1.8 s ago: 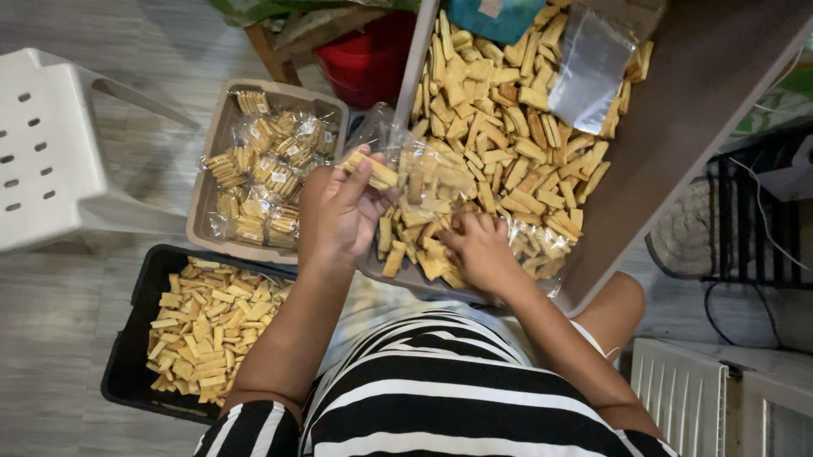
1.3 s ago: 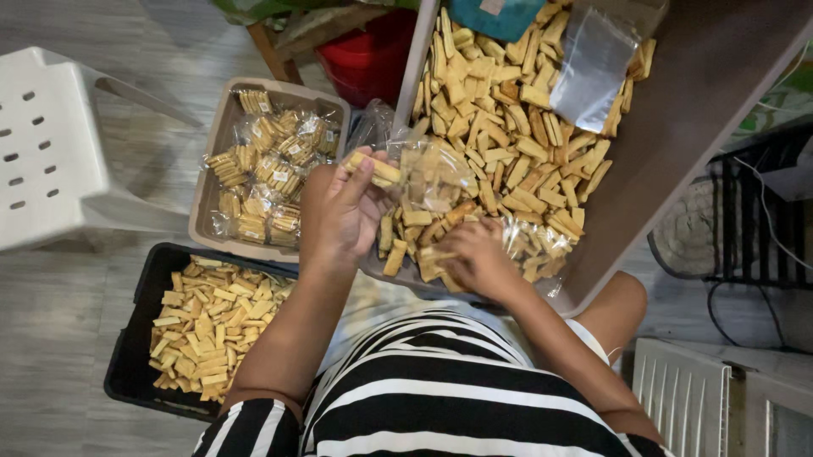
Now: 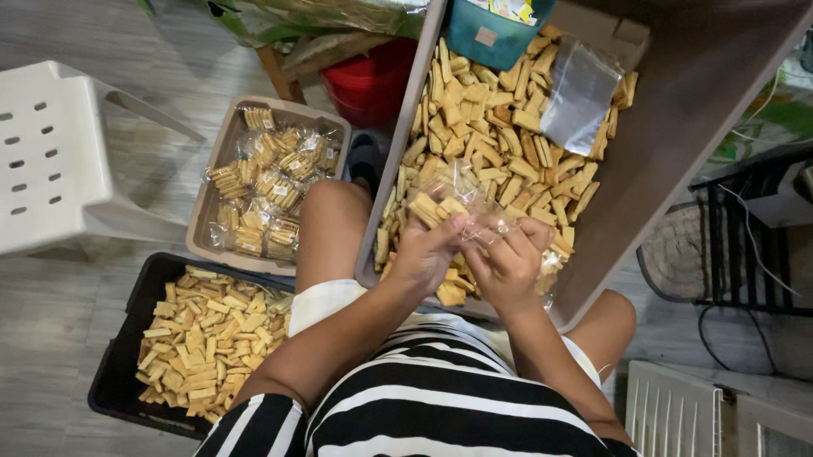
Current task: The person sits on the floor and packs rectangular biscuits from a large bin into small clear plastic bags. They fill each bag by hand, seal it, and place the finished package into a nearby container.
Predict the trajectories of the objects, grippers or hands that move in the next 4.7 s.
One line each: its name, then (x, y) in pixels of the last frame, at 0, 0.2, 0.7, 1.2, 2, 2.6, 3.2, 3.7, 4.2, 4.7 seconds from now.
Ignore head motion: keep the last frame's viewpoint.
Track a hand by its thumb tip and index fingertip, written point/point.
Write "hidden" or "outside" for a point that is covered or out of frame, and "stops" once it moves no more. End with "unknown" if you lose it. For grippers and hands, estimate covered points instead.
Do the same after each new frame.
clear plastic bag of biscuits: (455, 209) (455, 210) (476, 220) (441, 203) (422, 192) (420, 193) (438, 203) (462, 231) (468, 235) (479, 234)
small bunch of rectangular biscuits: (457, 212) (458, 217) (458, 220) (420, 198) (401, 191) (399, 189) (413, 198) hidden hidden hidden
small bunch of rectangular biscuits: hidden hidden hidden hidden hidden hidden (519, 219) (465, 223) (451, 224) (478, 226)
left hand: (456, 216)/(444, 184) (455, 219)/(453, 190) (447, 217)/(455, 199) (417, 201)/(406, 187) (390, 190)/(393, 181) (386, 187)/(388, 180) (402, 196)/(409, 186) (448, 229)/(459, 207) (452, 240)/(463, 221) (422, 199)/(443, 190)
right hand: (461, 242)/(469, 229) (467, 248)/(478, 234) (482, 245)/(508, 207) (474, 237)/(479, 219) (442, 242)/(453, 226) (474, 227)/(479, 210) (522, 237)/(545, 212) (481, 237)/(487, 226) (468, 245)/(474, 220) (504, 234)/(511, 223)

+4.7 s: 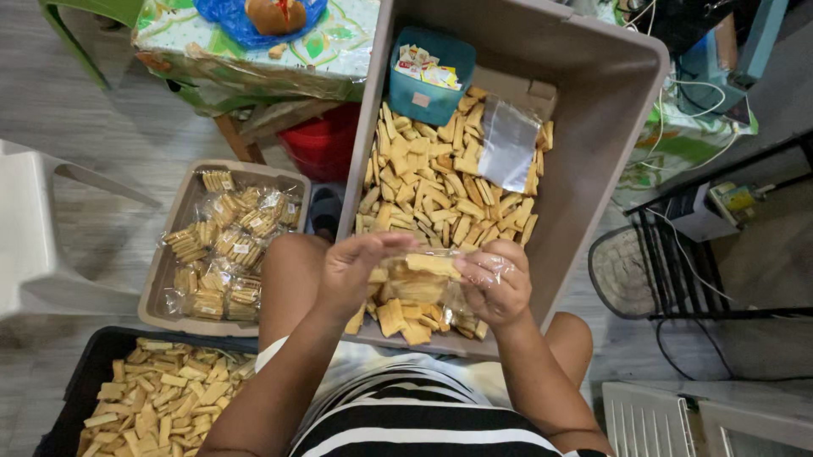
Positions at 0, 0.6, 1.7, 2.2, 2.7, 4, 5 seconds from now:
clear plastic bag of biscuits: (434, 273) (438, 288) (401, 240) (385, 245) (396, 249) (431, 278) (417, 271)
small bunch of rectangular biscuits: (432, 265) (431, 275) (371, 235) (355, 234) (364, 231) hidden hidden
rectangular biscuit: hidden hidden hidden hidden (468, 234) (417, 257) (400, 252)
left hand: (378, 246)/(398, 235) (412, 279)/(427, 258) (380, 246)/(381, 220) (362, 242)/(360, 220) (364, 238)/(371, 221) (417, 275)/(419, 240) (406, 271)/(392, 220)
right hand: (456, 270)/(460, 260) (459, 282)/(459, 272) (464, 244)/(470, 228) (400, 276)/(403, 255) (479, 251)/(485, 239) (448, 277)/(448, 266) (438, 287)/(427, 268)

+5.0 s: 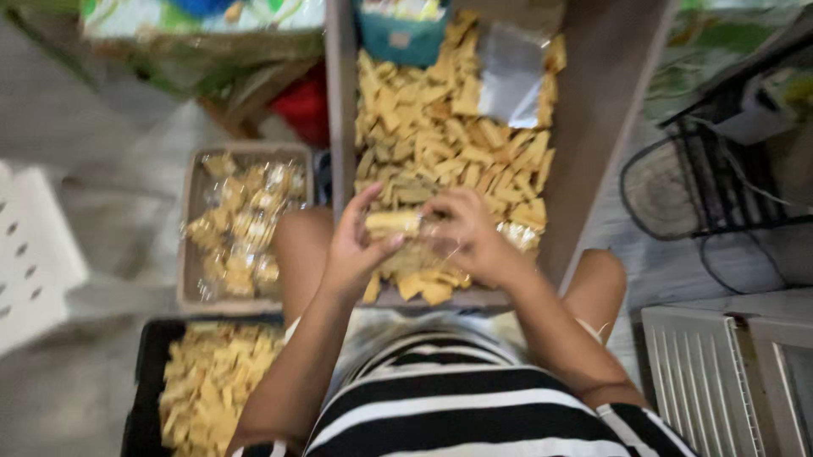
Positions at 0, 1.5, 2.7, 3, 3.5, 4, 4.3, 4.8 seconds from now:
clear plastic bag of biscuits: (414, 237) (354, 218) (419, 249) (400, 264) (374, 305) (361, 275) (364, 266) (413, 246)
rectangular biscuit: (393, 221) (313, 205) hidden hidden hidden hidden hidden hidden
rectangular biscuit: hidden (447, 242) (398, 228) (381, 258) (367, 301) (335, 262) (334, 252) hidden
small white label: hidden hidden hidden hidden hidden hidden (462, 212) (421, 262)
left hand: (401, 240)/(380, 186) (325, 220)/(294, 187) (406, 253)/(394, 199) (393, 281)/(386, 239) (373, 322)/(373, 276) (340, 280)/(333, 244) (339, 272)/(320, 233) (415, 269)/(414, 262)
right hand: (439, 251)/(424, 233) (439, 251)/(430, 229) (440, 263)/(433, 249) (422, 284)/(428, 263) (383, 319)/(379, 284) (461, 221)/(464, 214) (473, 208)/(473, 207) (432, 267)/(433, 256)

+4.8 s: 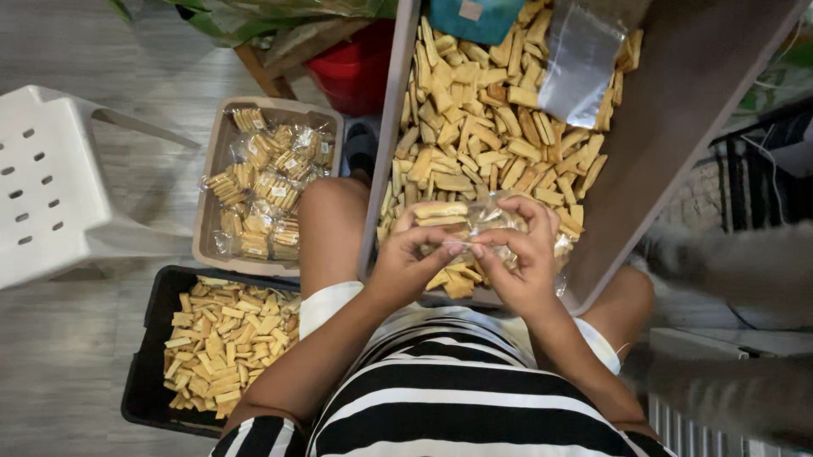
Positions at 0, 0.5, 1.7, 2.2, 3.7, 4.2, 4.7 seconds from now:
clear plastic bag of biscuits: (460, 226) (459, 227) (466, 237) (531, 238) (489, 259) (479, 268) (281, 211)
small white label: (466, 244) (537, 218) (480, 248) hidden hidden hidden hidden
left hand: (457, 250)/(457, 243) (445, 254)/(437, 248) (456, 247)/(456, 246) (452, 257)/(456, 245) (485, 278)/(485, 242) (469, 276)/(473, 239) (268, 190)/(267, 186)
right hand: (477, 251)/(481, 240) (542, 224)/(547, 219) (486, 255)/(484, 251) (541, 235)/(547, 239) (492, 280)/(495, 245) (481, 279)/(485, 258) (537, 244)/(542, 237)

